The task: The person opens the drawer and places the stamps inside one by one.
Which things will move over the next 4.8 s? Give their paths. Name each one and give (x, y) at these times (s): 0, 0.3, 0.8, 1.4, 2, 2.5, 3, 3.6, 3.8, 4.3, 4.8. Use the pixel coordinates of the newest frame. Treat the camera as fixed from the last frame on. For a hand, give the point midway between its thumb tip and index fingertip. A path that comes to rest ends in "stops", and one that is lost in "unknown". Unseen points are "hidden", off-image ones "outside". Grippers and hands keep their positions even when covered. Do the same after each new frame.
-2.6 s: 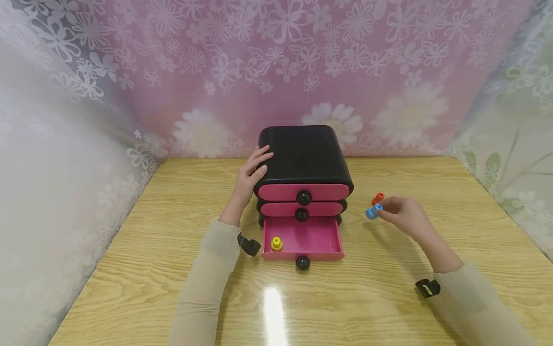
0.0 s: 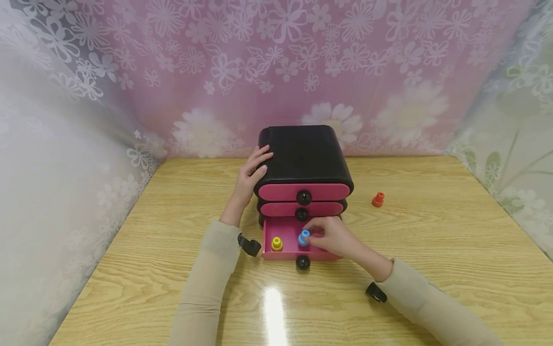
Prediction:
right hand: (309, 237) (308, 239) (309, 242) (310, 243) (315, 240) (332, 231) (352, 220) (373, 208) (378, 205) (387, 197) (388, 194)

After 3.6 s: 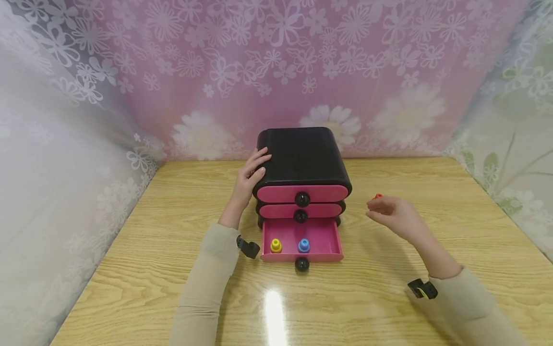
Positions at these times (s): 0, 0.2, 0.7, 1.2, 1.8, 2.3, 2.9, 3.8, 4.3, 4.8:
red stamp: (378, 196) (378, 196) (378, 196) (378, 196) (376, 202) (377, 202) (377, 202) (376, 203) (364, 214) (345, 226)
right hand: (372, 209) (376, 207) (385, 198) (387, 195) (383, 195) (382, 197) (383, 198) (383, 201) (372, 211) (353, 224)

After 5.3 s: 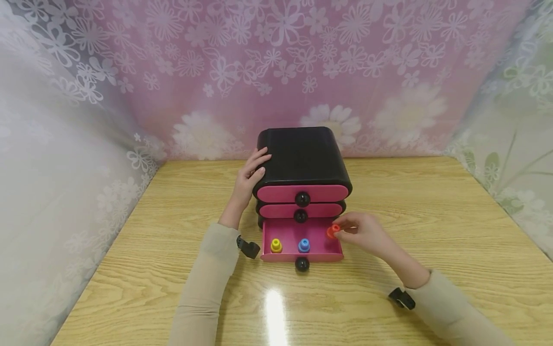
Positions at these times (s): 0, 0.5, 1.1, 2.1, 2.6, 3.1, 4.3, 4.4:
red stamp: (333, 231) (327, 237) (326, 242) stops
right hand: (338, 231) (333, 236) (332, 241) (333, 243) (330, 248) (324, 261) (316, 268) (315, 269)

